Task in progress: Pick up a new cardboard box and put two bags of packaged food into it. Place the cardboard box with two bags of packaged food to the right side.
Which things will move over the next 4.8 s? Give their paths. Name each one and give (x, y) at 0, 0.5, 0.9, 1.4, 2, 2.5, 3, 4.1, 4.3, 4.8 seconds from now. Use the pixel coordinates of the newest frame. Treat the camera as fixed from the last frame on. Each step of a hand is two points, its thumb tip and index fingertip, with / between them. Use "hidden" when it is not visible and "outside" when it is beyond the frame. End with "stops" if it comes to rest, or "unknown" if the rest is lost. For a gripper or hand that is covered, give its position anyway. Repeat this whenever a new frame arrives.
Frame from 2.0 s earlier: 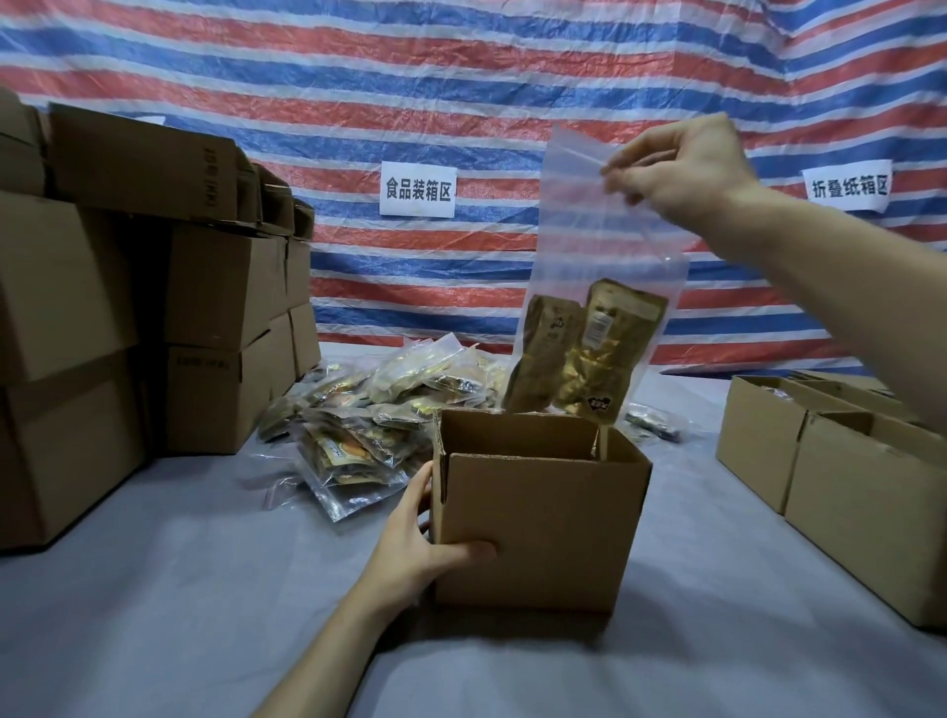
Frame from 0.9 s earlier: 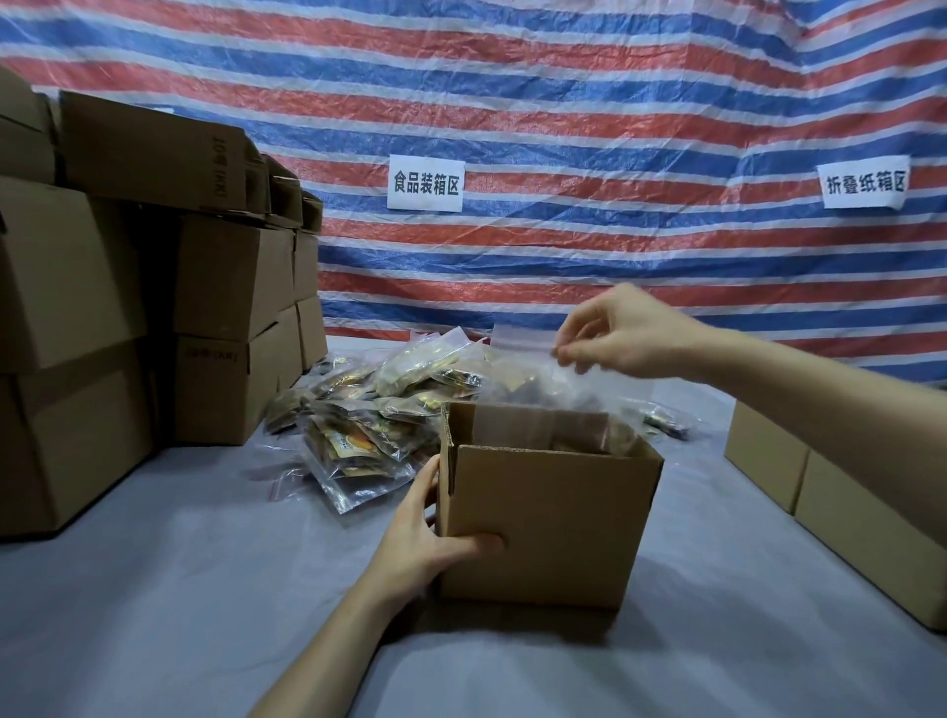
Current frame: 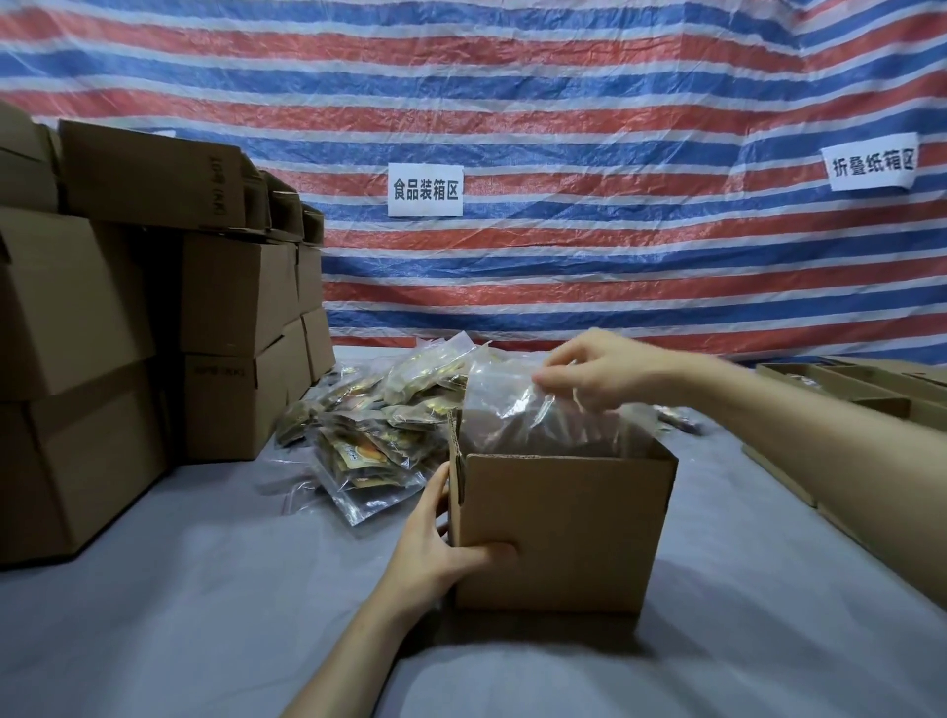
small brown cardboard box: (559, 518) (563, 520) (563, 517) (562, 514) (568, 517) (582, 513) (806, 517) outside outside outside
clear bag of gold food packets: (550, 415) (552, 431) (554, 432) (553, 450) hidden hidden hidden (903, 443) stops
left hand: (510, 567)/(479, 474) (508, 565)/(476, 473) (508, 565)/(478, 475) (512, 562)/(480, 471) (512, 566)/(478, 473) (508, 569)/(477, 474) (539, 575)/(539, 544) (916, 608)/(814, 517) (908, 606)/(843, 519) (861, 580)/(824, 527)
right hand: (531, 371)/(539, 402) (535, 409)/(556, 429) (521, 399)/(543, 421) (562, 449)/(539, 438) (519, 442)/(540, 504) (521, 432)/(545, 463) (722, 568)/(715, 504) (933, 512)/(926, 466) outside/(933, 466) (912, 458)/(929, 462)

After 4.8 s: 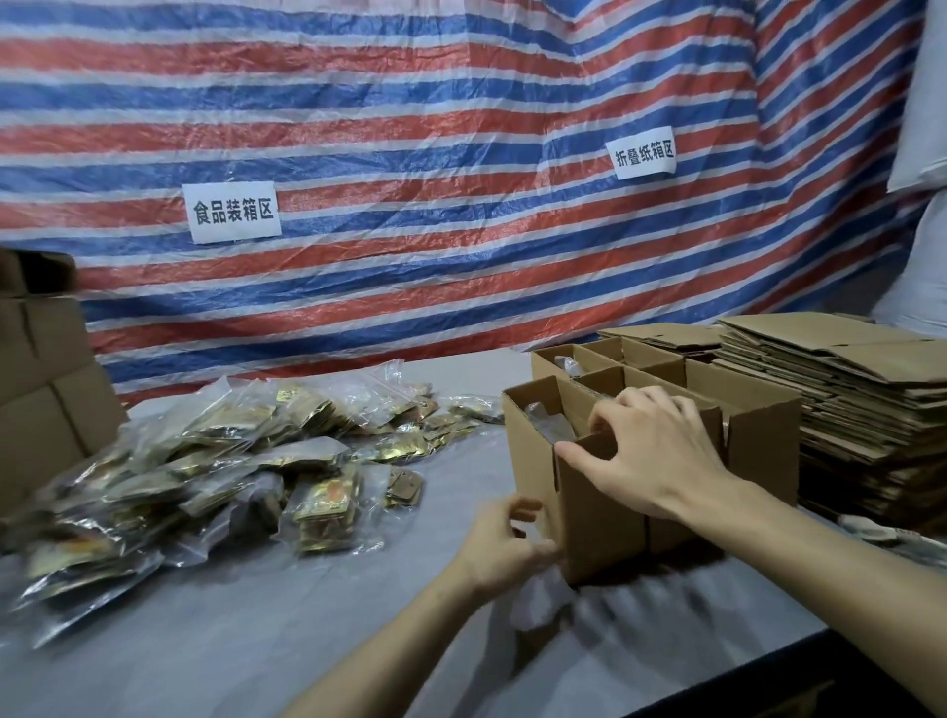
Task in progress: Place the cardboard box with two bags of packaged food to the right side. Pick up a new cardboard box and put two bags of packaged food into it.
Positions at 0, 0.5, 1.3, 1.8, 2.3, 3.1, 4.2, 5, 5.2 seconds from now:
small brown cardboard box: (574, 477) (513, 491) stops
small brown cardboard box: hidden hidden hidden hidden outside (208, 579) (193, 585) (173, 594) (173, 594)
clear bag of gold food packets: (327, 511) (327, 511) (327, 511) (327, 511) (327, 511) (327, 511) (327, 511) (327, 511) (423, 497)
left hand: (556, 550)/(541, 505) (127, 543)/(112, 555) outside outside outside (126, 544)/(171, 558) (178, 664)/(173, 574) (166, 654)/(161, 575) (163, 653)/(158, 577)
right hand: (553, 439)/(585, 434) (263, 474)/(256, 477) outside outside (189, 461)/(199, 377) (321, 468)/(322, 473) (372, 534)/(378, 536) (399, 535)/(363, 500) (369, 528)/(360, 516)

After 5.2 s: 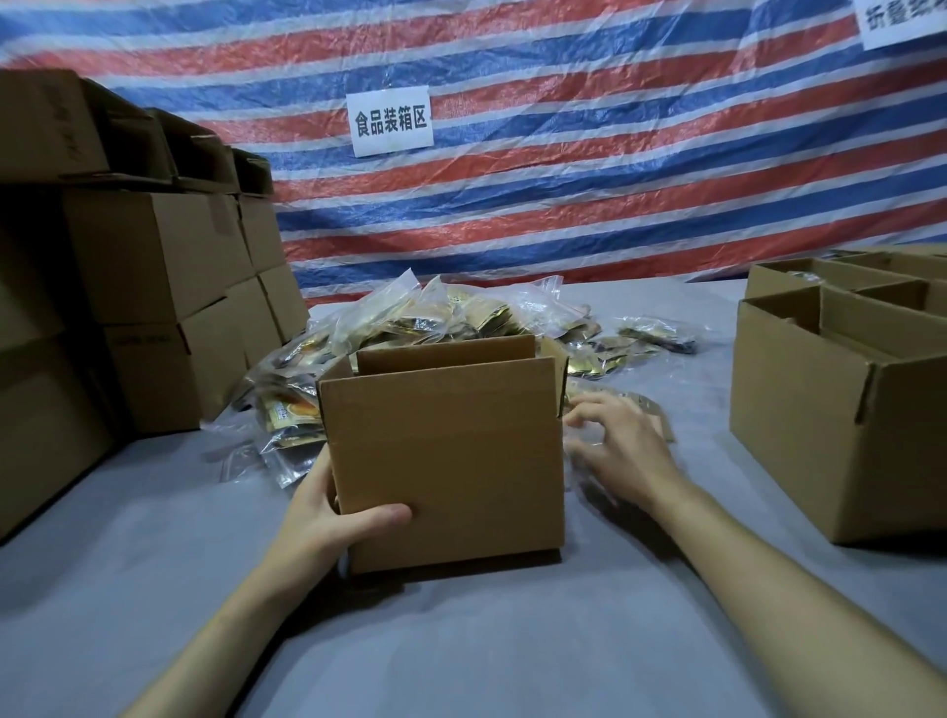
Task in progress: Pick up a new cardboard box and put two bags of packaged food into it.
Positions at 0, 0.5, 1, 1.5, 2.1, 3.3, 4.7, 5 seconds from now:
small brown cardboard box: (444, 456) (438, 450) (442, 450) (461, 452) (470, 458) stops
clear bag of gold food packets: (621, 415) (601, 413) (585, 431) (587, 442) (542, 249) (371, 309) (375, 395) (367, 399)
left hand: (404, 514)/(389, 444) (399, 510)/(383, 441) (407, 515)/(386, 438) (415, 548)/(395, 445) (419, 538)/(394, 428) (421, 534)/(398, 429) (420, 551)/(398, 428) (417, 549)/(401, 434)
right hand: (567, 437)/(555, 423) (648, 381)/(639, 394) (540, 415)/(604, 448) (624, 395)/(618, 404) (555, 102)/(550, 108) (436, 245)/(443, 257) (483, 372)/(465, 380) (429, 379)/(446, 406)

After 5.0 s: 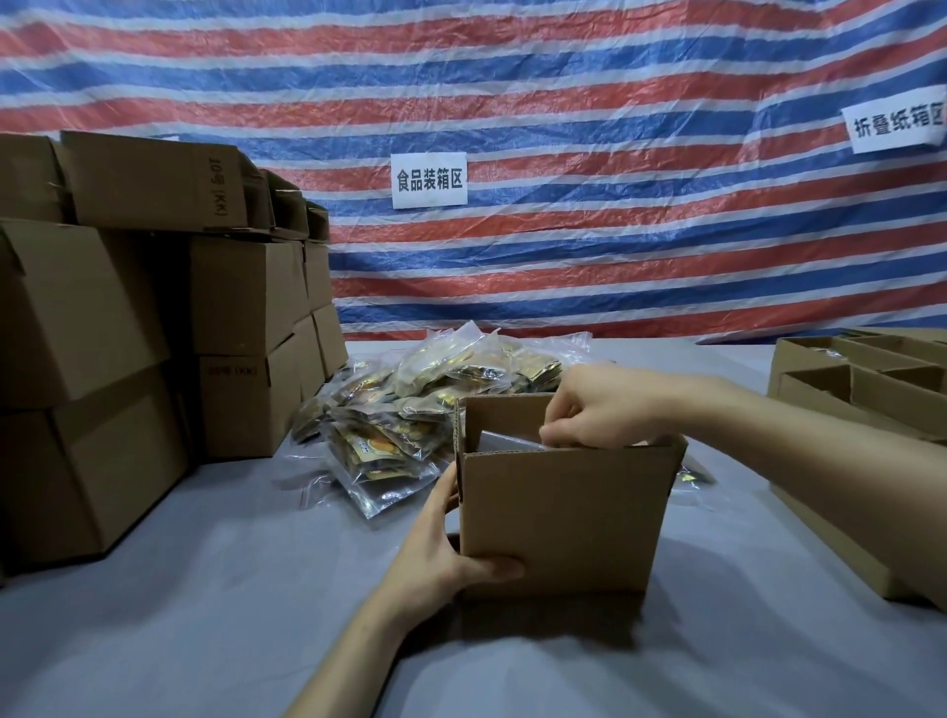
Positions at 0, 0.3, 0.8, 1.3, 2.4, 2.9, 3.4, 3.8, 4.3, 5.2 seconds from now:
small brown cardboard box: (565, 503) (564, 503) (559, 503) (562, 504) (559, 505) (556, 502) (552, 498) (542, 492) stops
clear bag of gold food packets: (692, 477) (692, 477) (692, 477) (692, 477) (692, 477) (692, 477) (692, 477) (692, 477) (702, 472) (712, 464)
left hand: (520, 581)/(491, 474) (521, 575)/(492, 472) (520, 575)/(496, 475) (521, 574)/(498, 477) (524, 574)/(498, 478) (527, 577)/(496, 483) (519, 571)/(496, 484) (518, 573)/(487, 494) stops
right hand: (531, 427)/(541, 452) (511, 436)/(524, 430) (526, 462)/(522, 479) (559, 449)/(544, 465) (510, 424)/(514, 456) (498, 387)/(508, 452) (659, 387)/(648, 413) (637, 504)/(636, 486) (654, 479)/(670, 474) (694, 449)/(687, 452)

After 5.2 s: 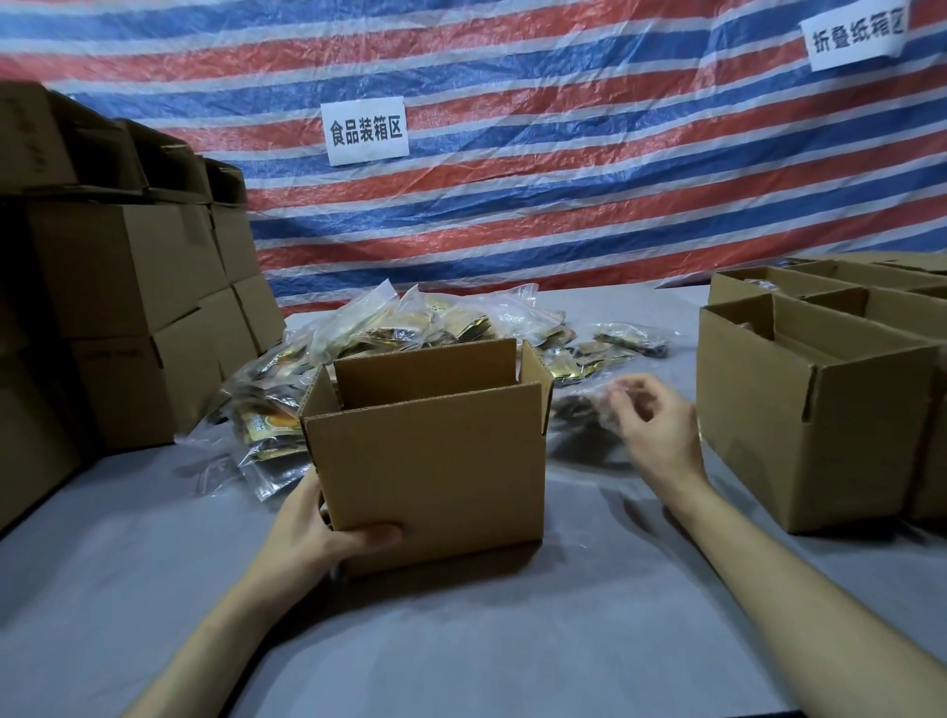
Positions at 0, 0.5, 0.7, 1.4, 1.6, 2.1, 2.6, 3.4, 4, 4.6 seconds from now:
small brown cardboard box: (429, 459) (428, 459) (429, 460) (430, 462) (433, 460) (439, 460) (443, 460) (445, 459) stops
clear bag of gold food packets: (583, 413) (585, 443) (578, 445) (579, 449) (579, 449) (559, 398) (537, 358) (553, 264) (396, 204) (356, 327)
left hand: (397, 546)/(378, 467) (400, 541)/(376, 464) (399, 538)/(376, 463) (394, 548)/(380, 466) (396, 547)/(380, 461) (396, 543)/(376, 453) (397, 549)/(378, 444) (404, 540)/(371, 429) (403, 543)/(371, 431) (397, 542)/(374, 437)
right hand: (606, 396)/(598, 400) (639, 461)/(624, 427) (636, 459)/(615, 428) (626, 445)/(638, 412) (634, 469)/(648, 459) (613, 394)/(609, 376) (594, 299)/(593, 290) (579, 93)/(594, 80) (433, 7)/outside (419, 205)/(432, 193)

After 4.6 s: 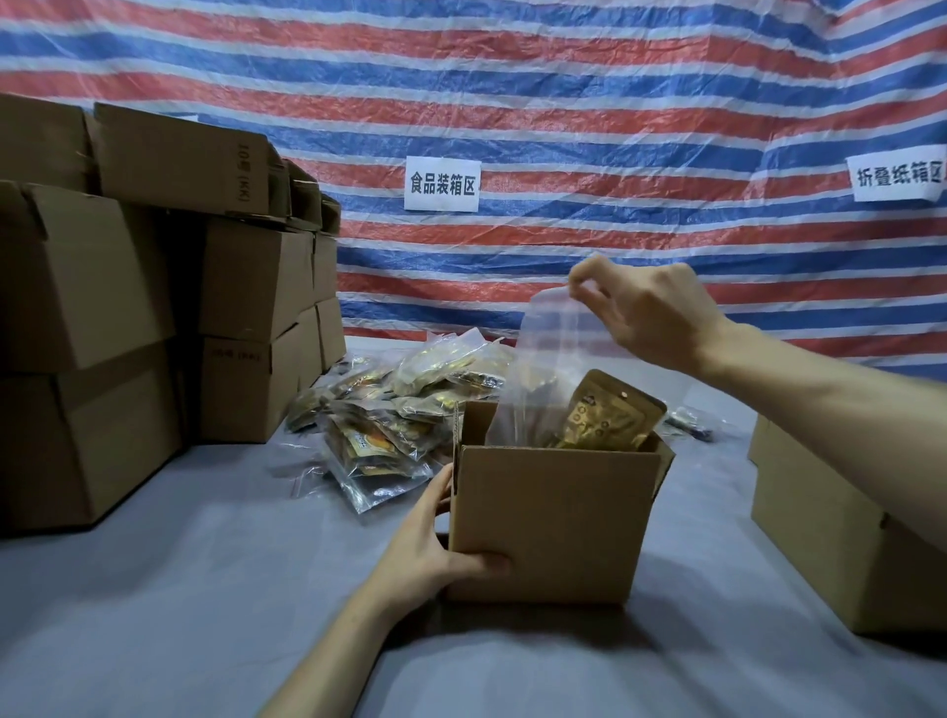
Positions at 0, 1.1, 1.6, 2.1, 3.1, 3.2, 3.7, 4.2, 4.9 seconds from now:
clear bag of gold food packets: (577, 392) (560, 397) (570, 386) (584, 427) (561, 424) (561, 423) (549, 434) (528, 436) (517, 449)
left hand: (502, 574)/(478, 474) (504, 575)/(478, 473) (506, 572)/(477, 473) (504, 598)/(478, 487) (502, 591)/(471, 476) stops
right hand: (576, 289)/(582, 279) (591, 387)/(592, 386) (612, 366)/(604, 366) (587, 427)/(576, 421) (561, 457)/(566, 451) (563, 453)/(570, 460) (589, 450)/(580, 444) (520, 400)/(511, 420) (529, 469)/(533, 498)

